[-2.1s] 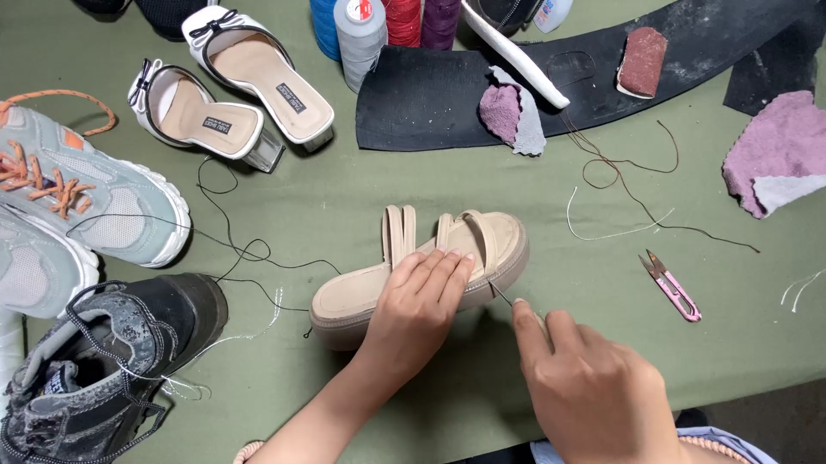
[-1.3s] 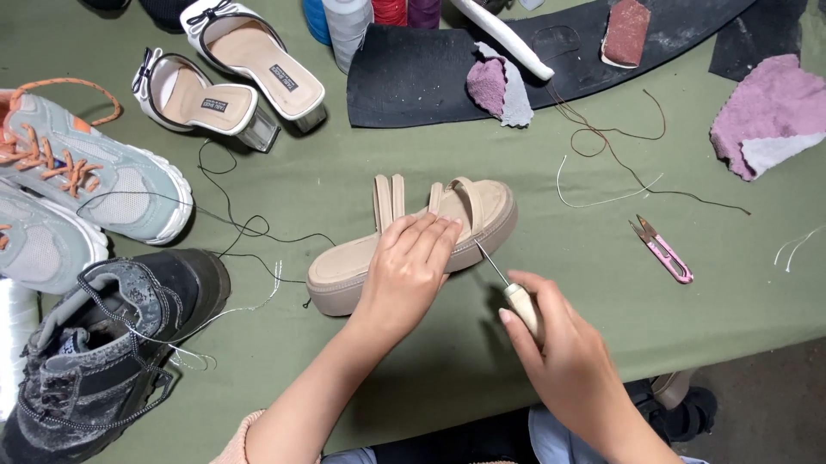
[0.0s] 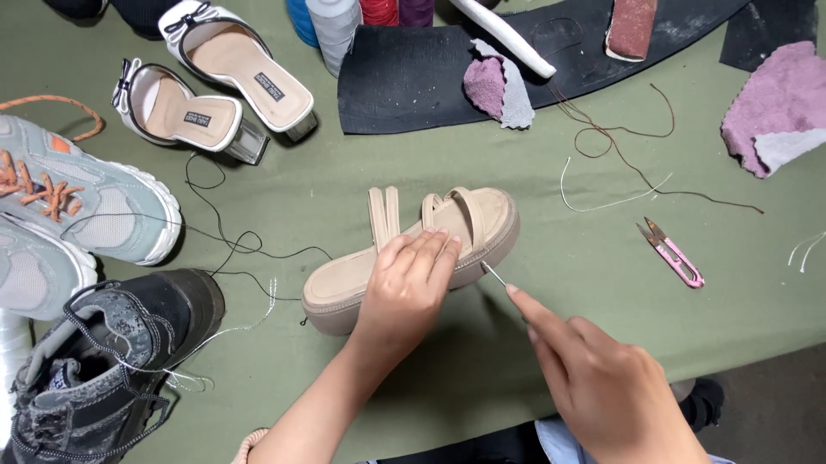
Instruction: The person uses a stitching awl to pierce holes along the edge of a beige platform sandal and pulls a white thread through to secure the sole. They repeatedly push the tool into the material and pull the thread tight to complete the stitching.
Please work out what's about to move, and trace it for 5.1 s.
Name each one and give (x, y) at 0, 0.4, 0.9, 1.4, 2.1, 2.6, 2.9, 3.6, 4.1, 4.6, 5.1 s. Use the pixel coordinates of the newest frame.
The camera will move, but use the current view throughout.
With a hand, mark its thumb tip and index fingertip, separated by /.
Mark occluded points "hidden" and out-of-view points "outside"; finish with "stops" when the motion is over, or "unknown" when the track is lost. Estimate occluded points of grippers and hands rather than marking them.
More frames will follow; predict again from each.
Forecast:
wooden-handled stitching awl: (515, 294) (515, 296) (511, 294) (526, 305) (509, 300) (504, 297) (510, 313) (509, 323) stops
left hand: (438, 252)/(454, 244) (438, 257)/(456, 245) (440, 256)/(455, 247) (438, 259)/(456, 246) (436, 258)/(455, 244) (438, 263)/(455, 246) (444, 269)/(458, 247) (452, 274)/(463, 249) (451, 272)/(462, 248) (457, 279)/(463, 253) (463, 267)/(466, 259)
right hand: (543, 343)/(518, 295) (536, 336)/(511, 290) (531, 328)/(511, 287) (563, 342)/(506, 289) (520, 331)/(503, 287) (522, 317)/(504, 288) (512, 330)/(501, 292) (511, 332)/(500, 297) (510, 326)/(495, 296) (506, 332)/(499, 296) (507, 328)/(501, 300)

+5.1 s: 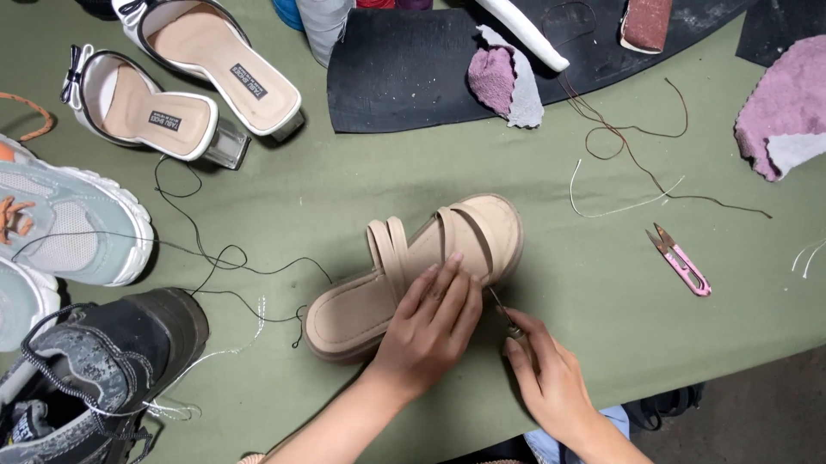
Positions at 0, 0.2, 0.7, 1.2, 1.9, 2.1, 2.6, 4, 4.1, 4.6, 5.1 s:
beige platform sandal: (414, 278) (414, 274) (409, 264) (409, 264) (407, 263) (408, 261) (408, 260) (400, 263) (399, 259) (400, 270) (397, 268)
wooden-handled stitching awl: (516, 338) (516, 329) (518, 337) (511, 323) (512, 336) (512, 338) (508, 331) (497, 311) stops
left hand: (474, 292)/(475, 281) (469, 292)/(476, 278) (465, 288)/(471, 274) (462, 288)/(473, 273) (467, 292)/(470, 276) (459, 286)/(467, 274) (464, 287)/(469, 273) (448, 284)/(461, 267) (446, 273)/(459, 261) (437, 264)/(450, 249) (433, 267)/(449, 244)
right hand: (512, 343)/(505, 312) (517, 336)/(508, 307) (510, 344)/(497, 319) (513, 327)/(510, 297) (497, 342)/(491, 317) (513, 335)/(485, 323) (501, 339)/(484, 324) (492, 318)/(484, 305) (492, 309)/(484, 297) (499, 311)/(479, 326) (499, 302)/(470, 314)

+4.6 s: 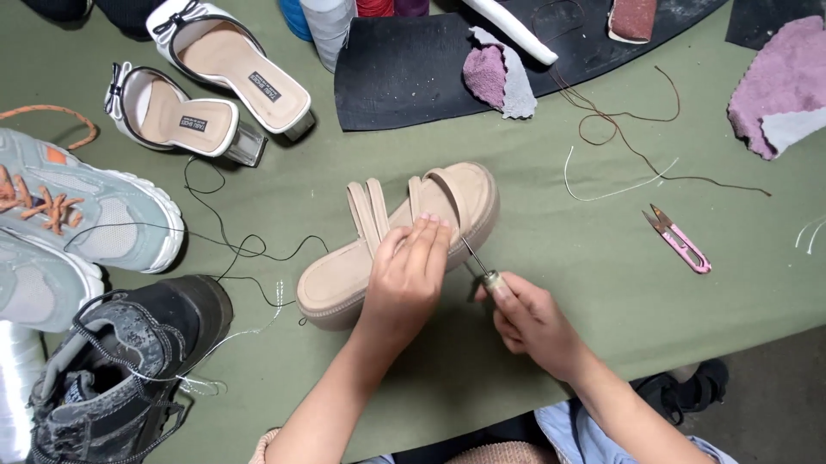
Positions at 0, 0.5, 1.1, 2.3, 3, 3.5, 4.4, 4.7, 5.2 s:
beige platform sandal: (400, 246) (398, 244) (396, 239) (396, 240) (407, 251) (429, 279) (422, 276) stops
wooden-handled stitching awl: (494, 284) (495, 278) (489, 282) (498, 275) (500, 287) (510, 326) (513, 338) stops
short white thread: (608, 195) (608, 195) (608, 195) (608, 195) (608, 195) (608, 195) (586, 197) (565, 269) (504, 311)
left hand: (434, 240)/(446, 226) (430, 242)/(444, 221) (429, 244)/(444, 219) (434, 247)/(447, 221) (448, 252)/(461, 236) (350, 354)/(363, 354) (480, 323)/(472, 278) (484, 324)/(473, 281) (489, 318)/(491, 319)
right hand: (497, 286)/(479, 303) (496, 278)/(470, 291) (494, 278)/(469, 292) (503, 266)/(480, 286) (494, 291)/(479, 294) (502, 340)/(489, 328) (590, 201)/(594, 196) (575, 269)/(569, 263) (514, 307)/(516, 300)

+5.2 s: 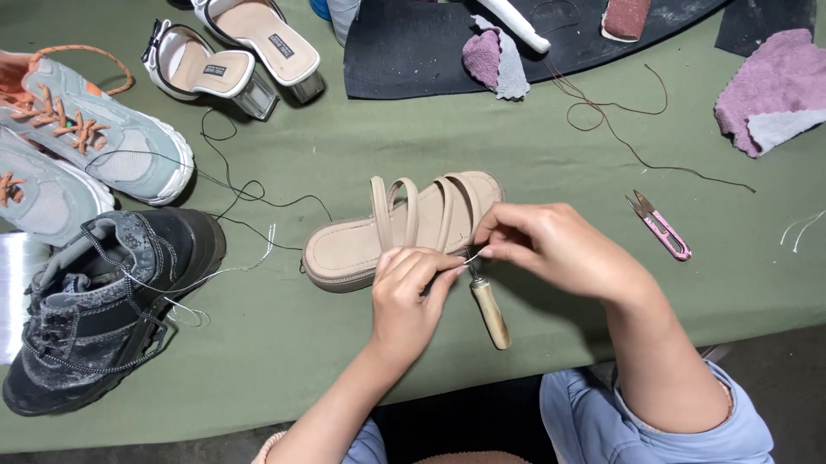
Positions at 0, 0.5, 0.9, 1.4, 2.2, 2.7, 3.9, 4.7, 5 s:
short white thread: (474, 256) (450, 221) (457, 228) (459, 228) (466, 242) (486, 206) stops
left hand: (460, 266)/(461, 266) (451, 247)/(452, 254) (452, 245)/(452, 246) (455, 242)/(453, 247) (462, 285)/(432, 296) (457, 261)/(449, 237) (454, 254)/(466, 243) (451, 256)/(457, 240) (450, 253)/(458, 237)
right hand: (483, 253)/(486, 247) (451, 187)/(455, 181) (492, 201)/(491, 190) (449, 202)/(452, 196) (486, 221)/(494, 221) (528, 200)/(546, 180) (498, 238)/(480, 225) stops

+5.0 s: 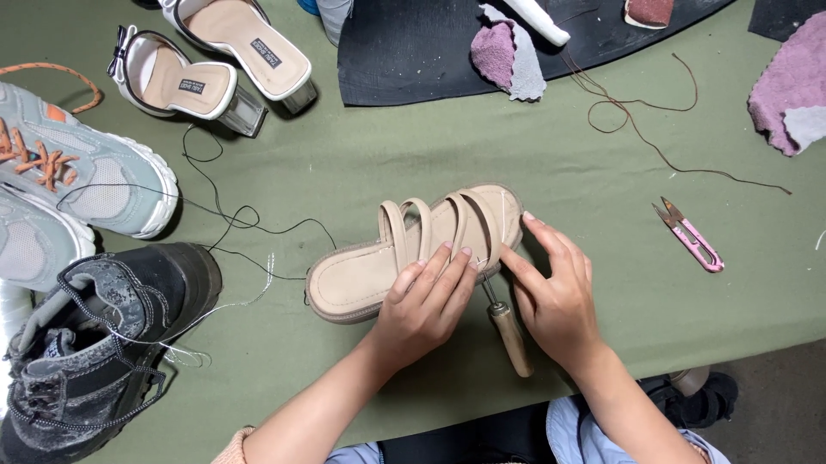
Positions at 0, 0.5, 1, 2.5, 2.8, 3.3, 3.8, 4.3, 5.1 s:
beige platform sandal: (414, 254) (415, 256) (416, 257) (413, 258) (414, 257) (416, 257) (414, 250) (409, 243) (405, 232)
wooden-handled stitching awl: (506, 327) (506, 327) (506, 327) (506, 327) (506, 327) (504, 321) (508, 305) (512, 287) (497, 287)
short white thread: (501, 222) (501, 222) (501, 222) (487, 245) (493, 221) (493, 221) (493, 221) (493, 221) (467, 192)
left hand: (467, 286)/(474, 267) (470, 283)/(476, 266) (471, 279)/(475, 268) (474, 283)/(472, 279) (472, 277)/(472, 274) (467, 275)/(472, 275) (459, 259)/(469, 261) (438, 251)/(466, 245) (433, 240)/(460, 243)
right hand: (516, 264)/(496, 248) (538, 265)/(533, 238) (514, 251)/(506, 235) (507, 249)/(478, 242) (525, 253)/(509, 240) (499, 328)/(505, 315) (503, 311)/(505, 297) (513, 295)/(512, 279) (498, 292)/(494, 283)

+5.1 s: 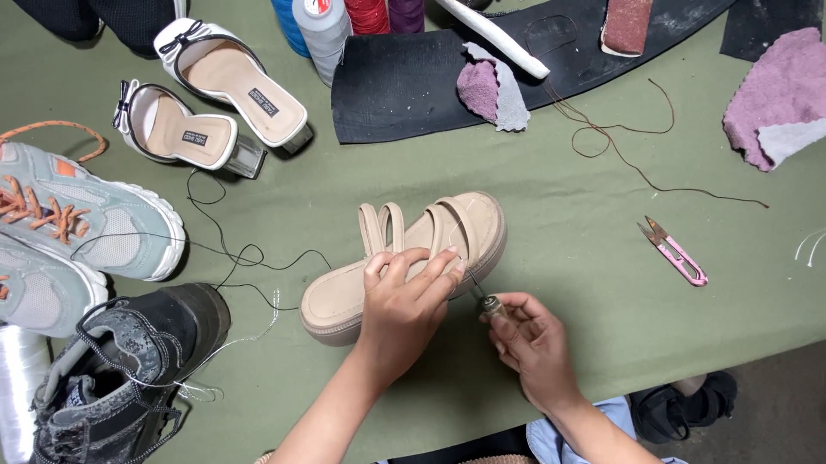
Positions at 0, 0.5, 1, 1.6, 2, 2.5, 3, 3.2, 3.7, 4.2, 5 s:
beige platform sandal: (404, 268) (410, 265) (416, 250) (424, 246) (426, 247) (434, 240) (433, 241) (434, 242) (430, 240) (425, 244) (429, 260)
wooden-handled stitching awl: (494, 309) (490, 318) (501, 299) (505, 311) (506, 316) (523, 320) (524, 324) (522, 334) (515, 344) (588, 325) (563, 309)
short white thread: (458, 255) (468, 280) (486, 279) (491, 272) (494, 283) (508, 297) (504, 304) (508, 312) (506, 317) (505, 297) (505, 297)
left hand: (430, 274)/(456, 276) (447, 275)/(453, 270) (462, 256)/(459, 249) (456, 279)/(467, 250) (467, 272)/(468, 248) (462, 276)/(463, 242) (460, 274)/(463, 244) (457, 274)/(466, 250) (467, 274)/(463, 228) (450, 275)/(459, 241) (474, 270)/(478, 257)
right hand: (495, 315)/(491, 305) (492, 303)/(468, 316) (487, 298)/(489, 284) (493, 307)/(502, 296) (497, 310)/(488, 309) (510, 303)/(499, 314) (509, 314)/(524, 306) (515, 311)/(503, 318) (505, 329)/(506, 343) (567, 317)/(573, 291) (545, 302)/(554, 283)

